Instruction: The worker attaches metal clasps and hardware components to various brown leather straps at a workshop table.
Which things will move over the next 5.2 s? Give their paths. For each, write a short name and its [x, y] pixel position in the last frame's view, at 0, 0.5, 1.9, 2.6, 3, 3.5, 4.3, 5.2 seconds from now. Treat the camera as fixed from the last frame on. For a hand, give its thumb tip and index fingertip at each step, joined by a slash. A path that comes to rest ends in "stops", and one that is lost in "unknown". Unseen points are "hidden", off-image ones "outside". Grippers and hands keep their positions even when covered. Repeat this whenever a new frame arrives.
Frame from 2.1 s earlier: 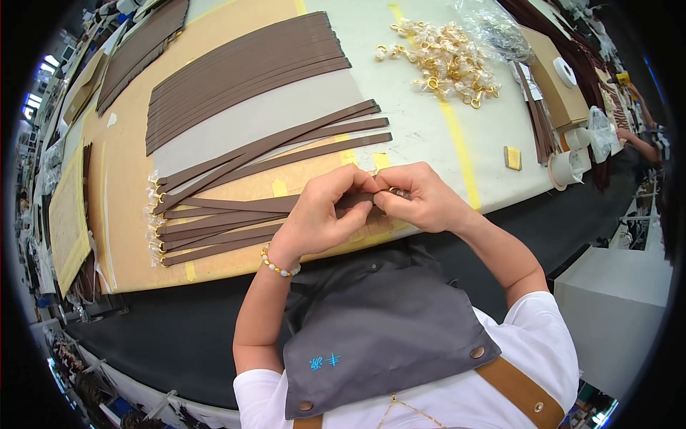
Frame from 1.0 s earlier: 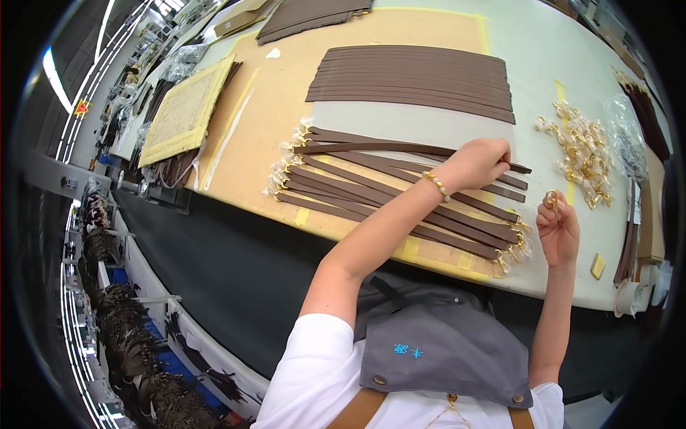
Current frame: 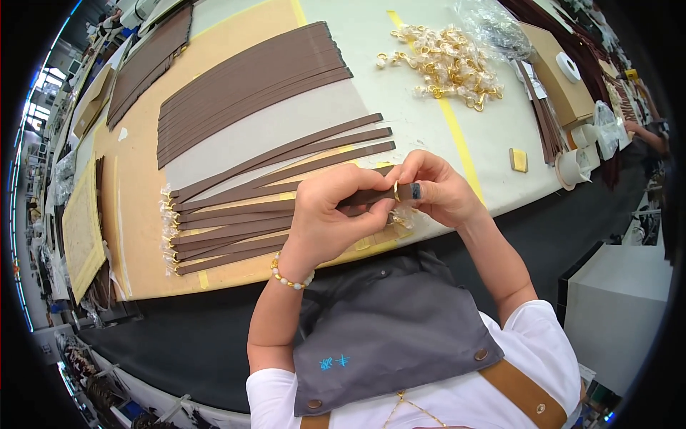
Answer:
brown leather strap: [287, 173] [287, 173] [287, 173] [287, 173] [287, 173] [287, 173] [281, 178] [280, 202]
gold clasp: [398, 191] [401, 201] [399, 200] [397, 206] [393, 210] [412, 203] hidden hidden
gold clasp: hidden hidden hidden hidden hidden [430, 87] [407, 140] [386, 181]
left hand: [384, 201]/[384, 186] [392, 213]/[392, 194] [379, 215]/[380, 196] [356, 215]/[369, 192] [382, 219]/[370, 227] [381, 185]/[380, 175] [370, 162]/[366, 147] [371, 194]/[367, 178]
right hand: [411, 186]/[397, 175] [392, 206]/[394, 207] [388, 208]/[393, 206] [390, 207]/[392, 214] [387, 217]/[393, 215] [431, 93]/[429, 82] [418, 136]/[404, 131] [405, 176]/[392, 161]

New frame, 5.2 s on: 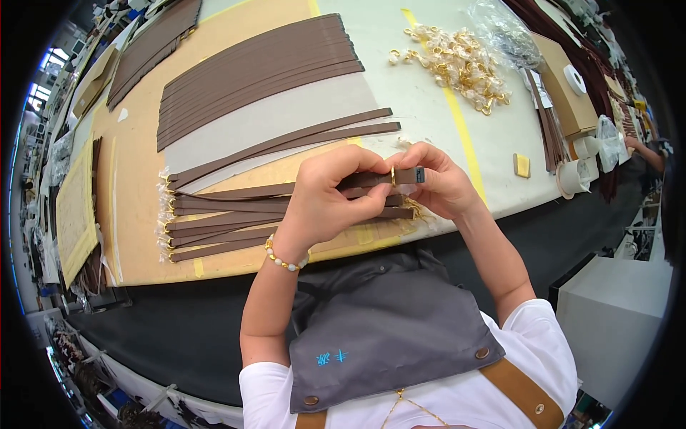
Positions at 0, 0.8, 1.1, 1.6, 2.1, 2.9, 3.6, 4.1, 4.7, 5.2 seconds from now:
brown leather strap: [287, 145] [287, 145] [287, 145] [287, 145] [287, 145] [287, 145] [284, 151] [290, 164] [282, 186] [279, 195]
gold clasp: [394, 176] [396, 187] [395, 187] [400, 182] [405, 185] [401, 194] [416, 186] hidden hidden hidden
gold clasp: [404, 144] [404, 144] [404, 144] [404, 144] [404, 144] [404, 144] [429, 135] [420, 137] [404, 181] [397, 184]
left hand: [382, 187]/[379, 171] [386, 197]/[378, 182] [382, 196]/[376, 183] [384, 195]/[377, 182] [382, 199]/[384, 179] [385, 203]/[377, 203] [371, 140]/[369, 130] [385, 153]/[382, 137] [392, 189]/[391, 178] [391, 198]/[382, 181]
right hand: [417, 171]/[404, 156] [396, 186]/[398, 189] [394, 187]/[398, 190] [393, 187]/[400, 190] [388, 189]/[390, 192] [392, 204]/[400, 203] [431, 132]/[425, 127] [430, 134]/[420, 127] [420, 175]/[407, 167] [392, 184]/[394, 190]

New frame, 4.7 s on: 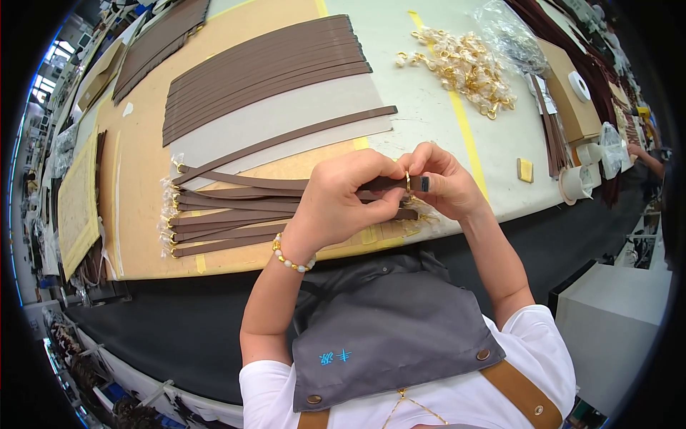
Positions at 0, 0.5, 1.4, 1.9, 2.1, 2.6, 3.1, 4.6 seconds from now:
brown leather strap: [282, 137] [282, 137] [282, 137] [282, 137] [282, 137] [282, 137] [282, 137] [286, 166]
left hand: [396, 189]/[396, 178] [396, 198]/[387, 181] [387, 194]/[382, 182] [387, 199]/[386, 179] [379, 200]/[391, 171] [369, 191]/[382, 175] [389, 189]/[378, 196] [387, 175]/[386, 163]
right hand: [424, 176]/[411, 168] [396, 184]/[398, 190] [396, 184]/[404, 191] [395, 187]/[401, 194] [392, 192]/[397, 197] [398, 188]/[401, 196] [431, 107]/[434, 103] [399, 143]/[396, 144]

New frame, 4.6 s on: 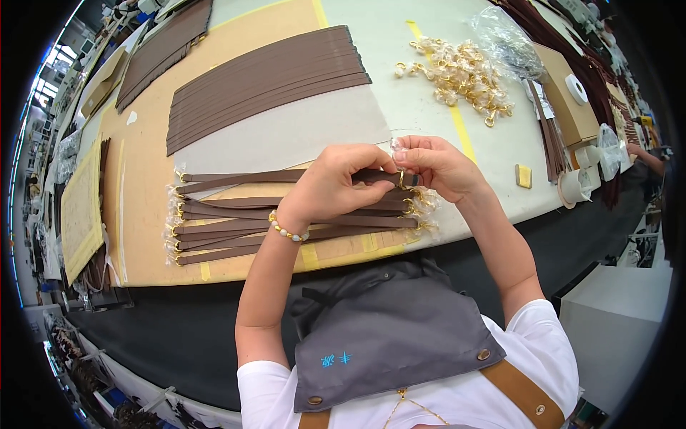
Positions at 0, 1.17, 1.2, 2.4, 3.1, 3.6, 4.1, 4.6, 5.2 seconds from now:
brown leather strap: [289, 176] [289, 200] [289, 201] [287, 203] [283, 201] [262, 210] hidden hidden hidden
bundle of brown straps with clasps: hidden hidden hidden hidden hidden hidden [254, 232] [251, 238] [236, 236]
gold clasp: [401, 172] [399, 189] [399, 189] [408, 185] [405, 187] [412, 182] hidden hidden hidden
left hand: [388, 185]/[386, 173] [385, 200]/[387, 187] [386, 200]/[388, 187] [383, 204]/[376, 192] [371, 203]/[374, 194] [397, 207]/[387, 198] [301, 238]/[275, 185] [298, 236]/[280, 213] [252, 227]/[245, 211]
right hand: [399, 153]/[395, 154] [392, 195]/[393, 195] [392, 195]/[393, 195] [390, 196]/[395, 199] [391, 197]/[395, 199] [402, 199]/[408, 183] [374, 227]/[358, 182] [375, 225]/[376, 203] [365, 207]/[369, 187]

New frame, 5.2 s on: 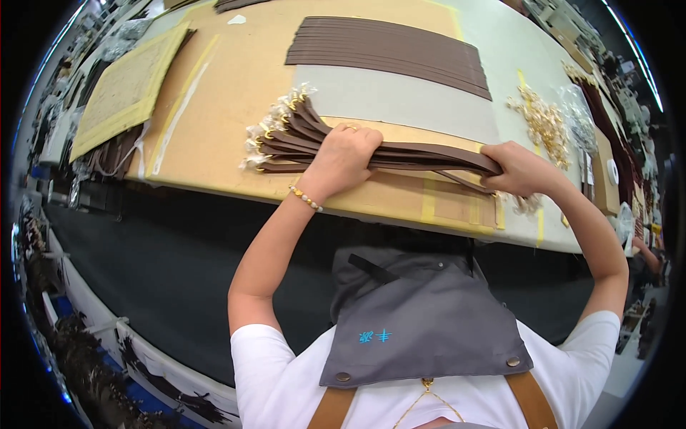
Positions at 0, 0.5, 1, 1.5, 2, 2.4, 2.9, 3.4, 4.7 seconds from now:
bundle of brown straps with clasps: [384, 157] [390, 149] [385, 152] [382, 151] [294, 75] [205, 62] [222, 63] [225, 69] [225, 69]
gray sheet with a row of brown straps: [388, 71] [388, 71] [388, 71] [388, 71] [388, 71] [388, 71] [387, 80] [386, 79] [408, 134]
brown leather strap: hidden hidden hidden hidden hidden hidden [384, 85] [381, 94] [384, 167]
left hand: [365, 164]/[373, 144] [367, 163]/[372, 143] [368, 160]/[368, 142] [368, 158]/[370, 143] [252, 123]/[246, 111] [194, 113]/[183, 110] [224, 102]/[195, 91] [333, 98]/[322, 59] [315, 174]/[311, 131]
right hand: [492, 180]/[493, 168] [477, 171]/[476, 146] [471, 178]/[465, 166] [482, 171]/[482, 162] [400, 24]/[395, 16] [254, 15]/outside [415, 25]/[426, 26] [402, 41]/[417, 30] [406, 101]/[426, 77]

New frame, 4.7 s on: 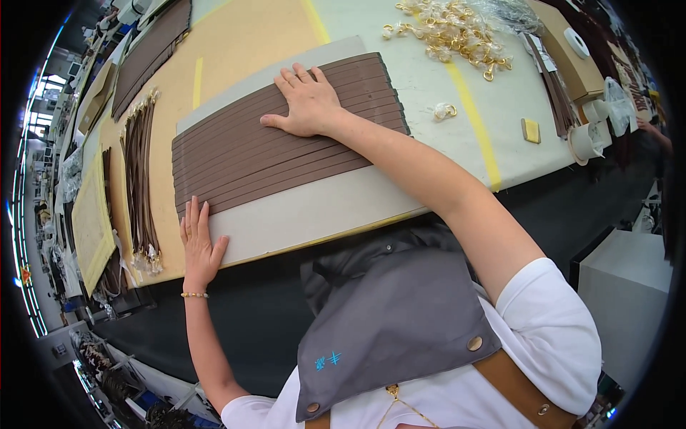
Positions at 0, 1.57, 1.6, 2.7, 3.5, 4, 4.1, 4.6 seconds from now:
brown leather strap: [300, 179] [298, 184] [298, 184] [306, 192] [299, 208] [301, 204] [306, 204] [306, 207]
gold clasp: [444, 112] [434, 150] [433, 150] [408, 157] [392, 169] [392, 163] [397, 164] [410, 179]
small bunch of gold clasps: [399, 31] [399, 31] [399, 31] [399, 31] [402, 35] [435, 80] [433, 85] [433, 85]
left hand: [226, 235]/[205, 203] [374, 164]/[368, 156] [374, 165]/[368, 157] [399, 171]/[395, 155] [387, 180]/[381, 169] [387, 175]/[380, 162] [392, 175]/[386, 162] [402, 190]/[402, 175]
right hand: [267, 119]/[281, 75] [442, 152]/[437, 143] [441, 150]/[436, 142] [421, 158]/[412, 146] [389, 40]/[398, 24] [455, 75]/[447, 71] [433, 129]/[422, 125] [425, 172]/[412, 169]

